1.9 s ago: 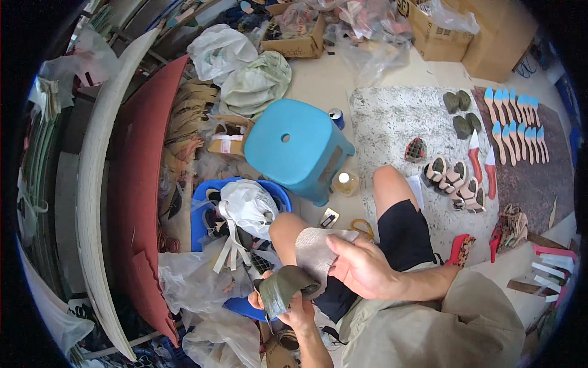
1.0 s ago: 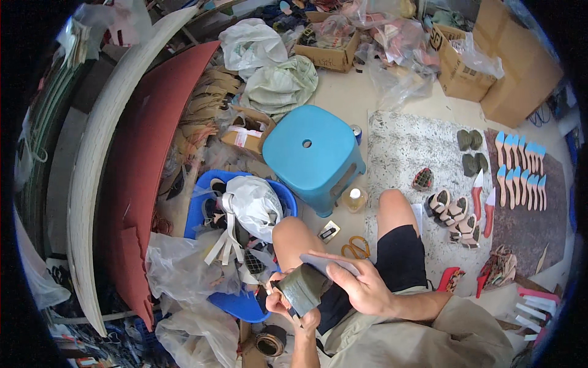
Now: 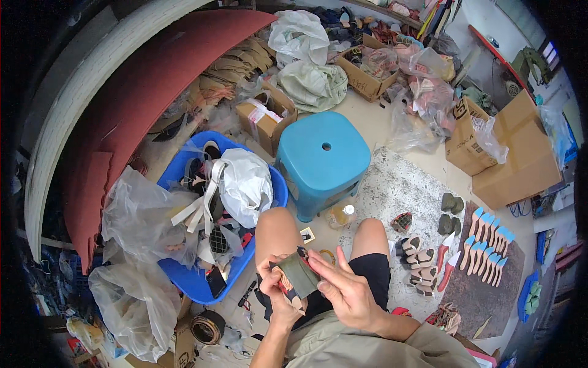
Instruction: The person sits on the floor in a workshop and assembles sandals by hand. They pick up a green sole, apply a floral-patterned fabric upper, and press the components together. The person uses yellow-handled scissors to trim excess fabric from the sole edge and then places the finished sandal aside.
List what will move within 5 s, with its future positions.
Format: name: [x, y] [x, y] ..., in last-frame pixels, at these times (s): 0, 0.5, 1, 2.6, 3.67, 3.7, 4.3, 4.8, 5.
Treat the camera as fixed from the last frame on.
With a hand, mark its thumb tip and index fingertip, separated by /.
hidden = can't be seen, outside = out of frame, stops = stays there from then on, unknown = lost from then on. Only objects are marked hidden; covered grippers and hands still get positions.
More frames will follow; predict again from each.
dark green shoe heel block: [297, 275] [299, 272] [300, 274] [336, 276] [321, 284] stops
floral fabric piece: [305, 258] [305, 254] [306, 253] [340, 295] [331, 269] stops
left hand: [310, 280]/[278, 272] [316, 277]/[280, 270] [318, 278]/[289, 272] [286, 261]/[330, 261] [342, 285]/[321, 260] [340, 285]/[321, 262] [338, 281]/[325, 266] [337, 281]/[313, 257] [337, 281]/[315, 258]
right hand: [318, 285]/[311, 260] [318, 296]/[314, 264] [313, 315]/[318, 252] [343, 284]/[354, 275] [338, 250]/[333, 257] [338, 248]/[332, 253] [331, 265]/[335, 262] [328, 259]/[330, 259] [334, 250]/[329, 255]

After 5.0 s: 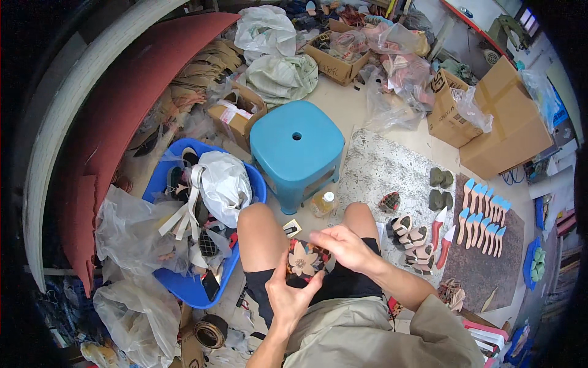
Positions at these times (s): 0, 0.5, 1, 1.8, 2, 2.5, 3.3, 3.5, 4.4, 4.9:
dark green shoe heel block: [300, 276] [293, 275] [301, 275] [284, 267] [282, 264] [280, 263] [274, 265] [272, 265] [273, 279] [288, 275]
floral fabric piece: [307, 259] [298, 250] [292, 248] [271, 243] [273, 241] [284, 248] [275, 249] [272, 248] [274, 257] [283, 248]
left hand: [318, 272]/[294, 250] [258, 247]/[290, 237] [268, 249]/[285, 234] [254, 252]/[265, 234] [256, 252]/[269, 235] [259, 250]/[272, 234] [256, 250]/[268, 235] [255, 252]/[268, 236] [253, 255]/[268, 240] [257, 252]/[269, 236]
right hand: [309, 241]/[307, 246] [317, 265]/[315, 262] [308, 248]/[304, 217] [299, 255]/[282, 234] [294, 258]/[284, 232] [294, 261]/[277, 235] [294, 264]/[279, 238] [292, 269]/[280, 242] [302, 267]/[295, 265] [308, 249]/[296, 234]

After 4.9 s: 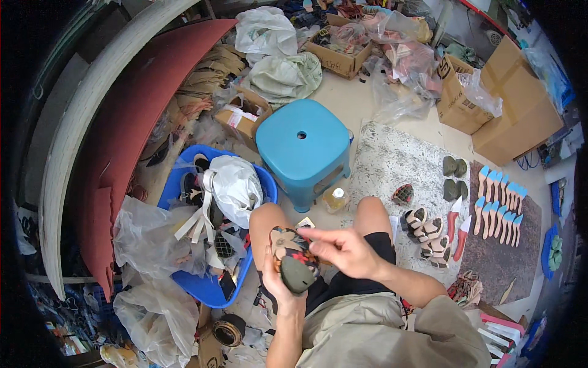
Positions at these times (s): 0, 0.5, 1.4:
dark green shoe heel block: [296, 273] [312, 275] [305, 272]
left hand: [265, 251]/[277, 235] [273, 251]/[289, 241] [261, 259]/[279, 243]

